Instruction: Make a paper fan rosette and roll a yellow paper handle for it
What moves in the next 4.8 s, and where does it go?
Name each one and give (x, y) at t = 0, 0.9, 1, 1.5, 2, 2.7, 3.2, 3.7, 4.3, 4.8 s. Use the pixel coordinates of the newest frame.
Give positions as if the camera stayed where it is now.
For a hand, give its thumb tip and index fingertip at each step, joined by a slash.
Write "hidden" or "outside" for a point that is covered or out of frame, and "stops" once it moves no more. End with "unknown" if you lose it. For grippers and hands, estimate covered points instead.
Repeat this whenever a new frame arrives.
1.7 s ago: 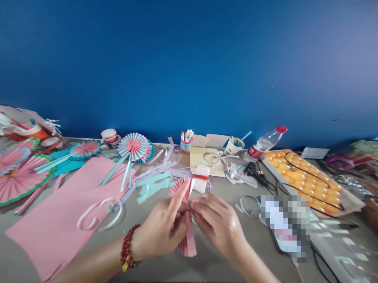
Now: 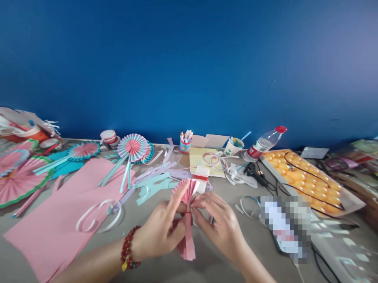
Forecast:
pink pleated paper fan rosette: (187, 212) (187, 213) (187, 214) (188, 214) (189, 214) (189, 213) (186, 206) (183, 198) stops
left hand: (181, 221)/(186, 180) (182, 223)/(191, 183) (182, 224)/(191, 184) (181, 223)/(191, 183) (186, 223)/(193, 187) (187, 223)/(195, 189) (180, 208)/(188, 179) (181, 198)/(184, 181) (184, 195)/(177, 170) (184, 200)/(174, 170)
right hand: (197, 209)/(194, 212) (196, 212)/(191, 214) (196, 212)/(191, 217) (198, 212)/(191, 216) (200, 213)/(194, 213) (200, 213)/(194, 211) (212, 205)/(209, 210) (234, 196)/(234, 199) (198, 225)/(191, 211) (208, 218)/(200, 207)

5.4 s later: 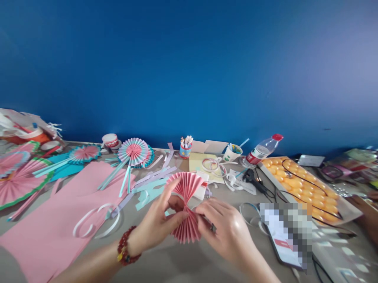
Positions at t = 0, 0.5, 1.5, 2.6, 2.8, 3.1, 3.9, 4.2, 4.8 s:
pink pleated paper fan rosette: (185, 208) (186, 209) (187, 208) (181, 203) (179, 200) (178, 197) (176, 200) (177, 202) (178, 205)
left hand: (186, 211)/(178, 177) (184, 212)/(181, 179) (183, 214)/(184, 184) (175, 207)/(179, 195) (173, 205)/(178, 196) (174, 200)/(182, 195) (172, 199)/(175, 201) (172, 201)/(175, 203) (172, 203)/(176, 206)
right hand: (203, 213)/(197, 218) (205, 211)/(195, 210) (204, 209)/(192, 202) (189, 201)/(190, 208) (188, 198)/(187, 205) (185, 197)/(185, 204) (188, 201)/(185, 199) (196, 207)/(193, 209) (197, 202)/(193, 206)

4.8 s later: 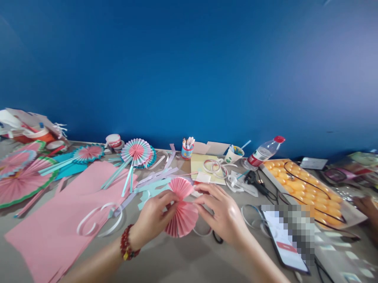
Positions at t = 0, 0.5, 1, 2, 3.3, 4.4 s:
pink pleated paper fan rosette: (180, 204) (181, 206) (182, 206) (184, 208) (183, 208) (183, 214)
left hand: (175, 203)/(178, 205) (176, 204)/(180, 207) (177, 206)/(180, 211) (178, 208)/(182, 212) (182, 209)/(184, 210) (180, 211)/(184, 214)
right hand: (200, 202)/(196, 206) (201, 199)/(196, 203) (201, 200)/(197, 204) (199, 206)/(194, 206) (193, 205)/(191, 210) (190, 214)/(193, 209)

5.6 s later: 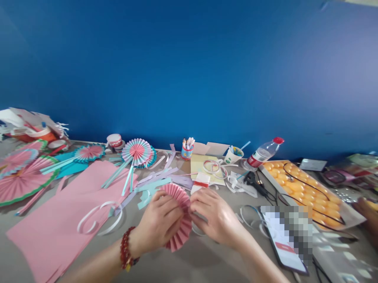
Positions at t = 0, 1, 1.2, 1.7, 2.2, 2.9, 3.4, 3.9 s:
pink pleated paper fan rosette: (180, 215) (177, 209) (179, 210) (182, 212) (182, 211) (181, 209) (180, 205) (177, 204)
left hand: (180, 214)/(183, 219) (174, 207)/(177, 210) (177, 209)/(179, 211) (181, 209)/(181, 215) (181, 208)/(180, 217) (181, 206)/(183, 213) (175, 202)/(177, 209) (175, 201)/(177, 204)
right hand: (190, 211)/(192, 216) (201, 207)/(197, 209) (199, 208)/(195, 210) (188, 210)/(186, 214) (186, 209)/(187, 216) (188, 209)/(184, 212) (201, 213)/(199, 200) (200, 206)/(194, 204)

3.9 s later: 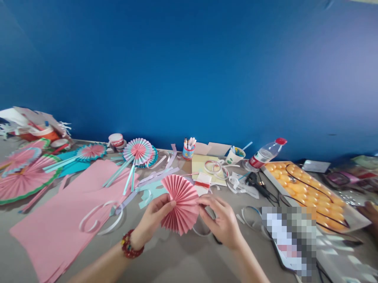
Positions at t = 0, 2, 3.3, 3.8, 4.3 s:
pink pleated paper fan rosette: (178, 204) (179, 199) (178, 197) (178, 194) (176, 198)
left hand: (176, 201)/(178, 204) (164, 189)/(177, 199) (161, 188)/(166, 188) (164, 190)/(168, 190) (168, 189)/(166, 187)
right hand: (201, 206)/(196, 204) (194, 198)/(195, 193) (194, 201)/(192, 197) (193, 201)/(191, 191) (201, 196)/(198, 196)

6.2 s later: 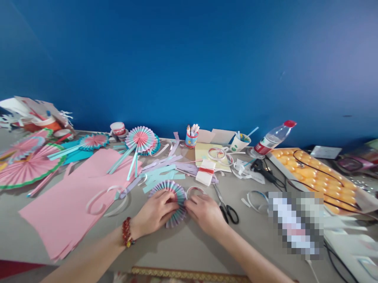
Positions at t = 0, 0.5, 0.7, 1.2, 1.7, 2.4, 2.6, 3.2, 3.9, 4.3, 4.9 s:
pink pleated paper fan rosette: (169, 202) (165, 207) (166, 207) (167, 205) (168, 200) (173, 197) (173, 198) (176, 200) (178, 198) (179, 198) (184, 204)
left hand: (176, 211)/(181, 210) (177, 214)/(169, 217) (177, 214)/(169, 216) (167, 215)/(171, 216) (167, 230)/(180, 224) (168, 211)/(172, 213) (164, 211)/(173, 210) (162, 213)/(173, 209) (174, 199)/(179, 196) (171, 199)/(179, 198) (175, 206)/(183, 207)
right hand: (188, 205)/(189, 208) (192, 199)/(193, 203) (189, 207)/(188, 208) (185, 215)/(182, 215) (188, 208)/(187, 209) (190, 203)/(190, 205) (190, 203)/(190, 206) (185, 215)/(185, 203) (189, 202)/(186, 203) (187, 207)/(186, 191) (186, 212)/(185, 190)

